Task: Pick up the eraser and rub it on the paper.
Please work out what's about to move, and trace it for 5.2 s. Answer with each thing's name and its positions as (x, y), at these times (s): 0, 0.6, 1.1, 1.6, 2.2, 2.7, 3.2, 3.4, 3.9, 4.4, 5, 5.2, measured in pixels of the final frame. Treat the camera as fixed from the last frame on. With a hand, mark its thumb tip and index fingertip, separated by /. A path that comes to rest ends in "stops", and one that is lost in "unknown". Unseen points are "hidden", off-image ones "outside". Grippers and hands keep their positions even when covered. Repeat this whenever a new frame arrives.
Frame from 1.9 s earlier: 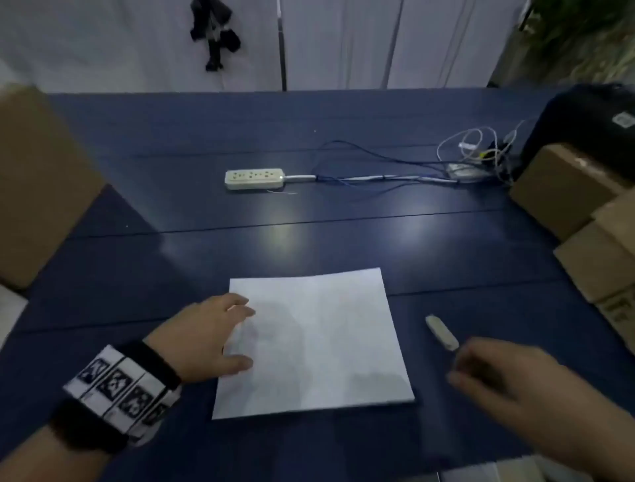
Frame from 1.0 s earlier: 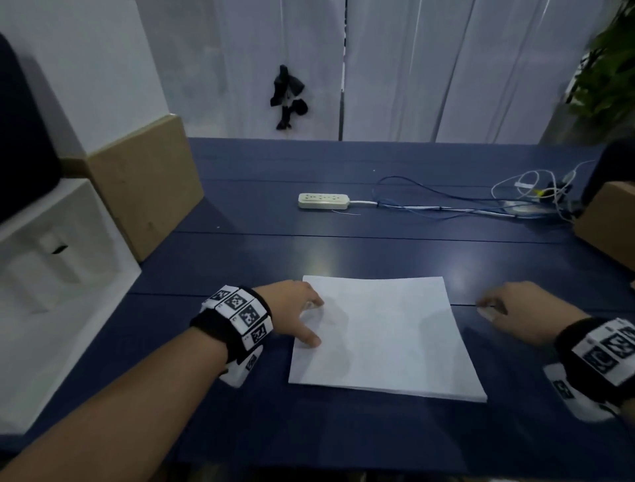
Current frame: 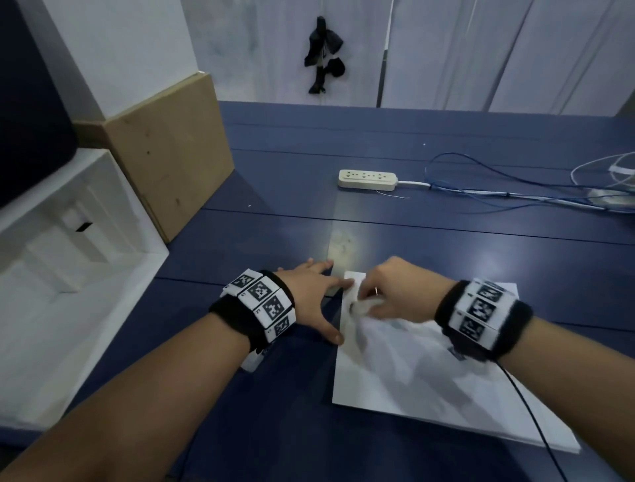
small white eraser: (365, 306) (370, 309) (371, 322) (373, 292) (379, 327) (376, 327) (376, 294) (382, 315) (386, 330) (380, 288) (387, 326) (383, 290)
right hand: (367, 310)/(362, 302) (377, 315)/(370, 305) (377, 328)/(364, 320) (377, 297)/(368, 286) (391, 332)/(376, 323) (384, 334)/(373, 327) (381, 298)/(375, 292) (388, 320)/(380, 313) (392, 336)/(381, 329) (384, 294)/(377, 287) (394, 330)/(384, 323) (385, 296)/(386, 290)

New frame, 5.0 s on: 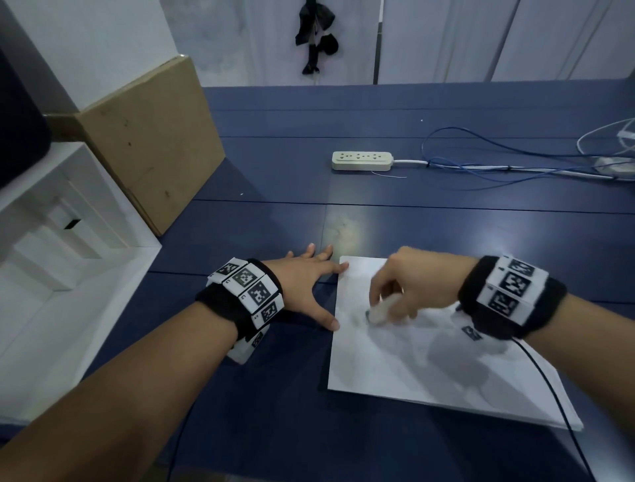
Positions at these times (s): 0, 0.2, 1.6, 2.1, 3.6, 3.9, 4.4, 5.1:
small white eraser: (382, 310) (378, 274) (385, 282) (390, 317) (390, 265) (387, 270) (391, 270) (394, 268)
right hand: (389, 314)/(379, 308) (380, 280)/(381, 274) (394, 289)/(392, 282) (402, 324)/(398, 315) (387, 264)/(397, 267) (384, 270)/(392, 271) (382, 273)/(395, 270) (385, 272)/(400, 267)

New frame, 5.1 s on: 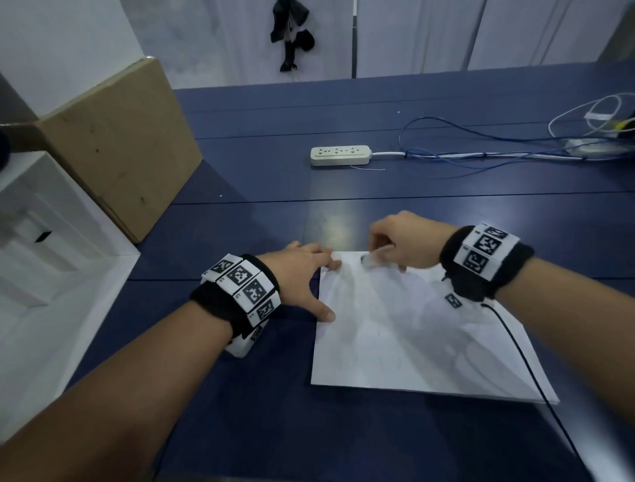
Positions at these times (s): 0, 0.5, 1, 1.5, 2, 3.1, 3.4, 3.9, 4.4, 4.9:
small white eraser: (374, 259) (373, 265) (377, 309) (376, 276) (377, 259) (388, 311) (384, 286) (389, 312) (384, 277) (389, 256)
left hand: (333, 319)/(335, 262) (333, 319)/(334, 263) (334, 320)/(335, 266) (337, 318)/(349, 265) (346, 316)/(347, 267) stops
right hand: (365, 264)/(380, 258) (367, 265)/(382, 263) (376, 303)/(382, 299) (375, 275)/(385, 272) (372, 259)/(384, 256) (385, 312)/(396, 305) (378, 288)/(393, 281) (385, 316)/(397, 306) (377, 283)/(393, 274) (377, 259)/(395, 254)

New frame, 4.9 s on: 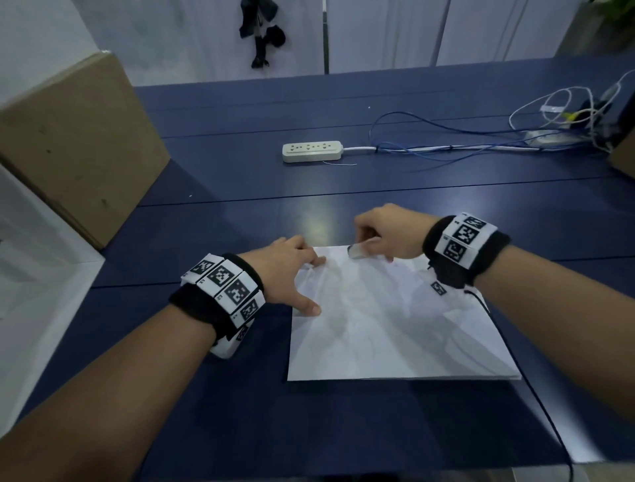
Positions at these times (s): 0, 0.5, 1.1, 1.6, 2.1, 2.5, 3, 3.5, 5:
small white eraser: (360, 249) (360, 284) (362, 269) (368, 250) (374, 299) (375, 304) (372, 276) (372, 253) (356, 262)
right hand: (349, 252)/(366, 247) (354, 284)/(367, 276) (356, 274)/(370, 265) (358, 253)/(376, 247) (368, 297)/(380, 288) (372, 304)/(381, 295) (365, 281)/(379, 271) (363, 255)/(380, 249) (352, 264)/(365, 257)

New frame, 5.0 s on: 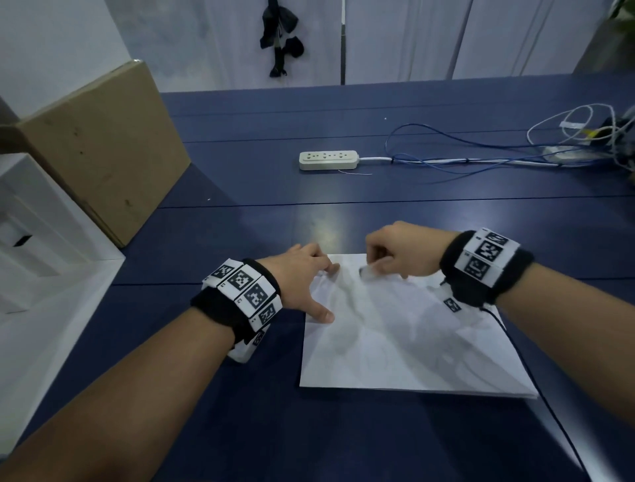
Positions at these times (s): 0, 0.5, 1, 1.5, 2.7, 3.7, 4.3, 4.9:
small white eraser: (370, 271) (363, 267) (375, 313) (384, 285) (387, 306) (331, 318) (332, 367) (334, 329)
left hand: (333, 318)/(333, 267) (332, 318)/(331, 266) (332, 318)/(334, 264) (333, 319)/(334, 265) (332, 318)/(332, 263) (311, 377)/(319, 290) (309, 377)/(317, 289) (307, 384)/(318, 290)
right hand: (366, 273)/(379, 266) (358, 267)/(366, 264) (372, 308)/(379, 303) (379, 286)/(391, 279) (378, 308)/(397, 301) (331, 313)/(327, 306) (328, 366)/(318, 362) (333, 325)/(328, 322)

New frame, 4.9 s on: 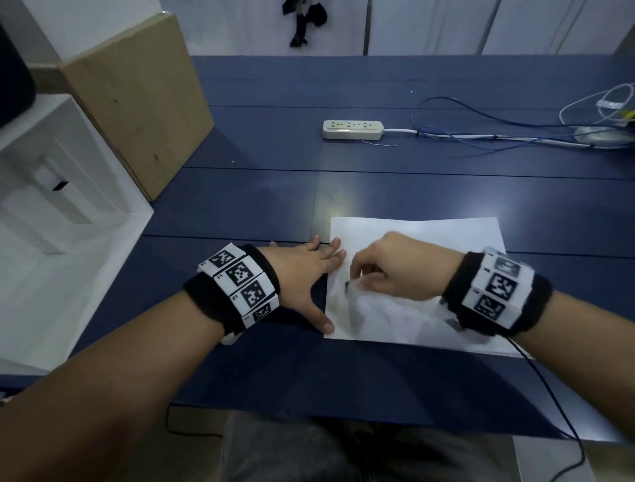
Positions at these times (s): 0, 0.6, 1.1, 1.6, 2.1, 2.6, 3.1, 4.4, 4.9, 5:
small white eraser: (357, 285) (357, 308) (369, 266) (363, 316) (366, 311) (372, 266) (371, 298) (369, 310) (376, 279) (378, 272)
right hand: (356, 281)/(351, 279) (355, 306)/(352, 303) (362, 265)/(365, 262) (362, 309)/(357, 305) (360, 310)/(359, 304) (362, 265)/(364, 260) (370, 295)/(368, 292) (363, 308)/(361, 304) (367, 280)/(371, 275) (371, 276)/(373, 271)

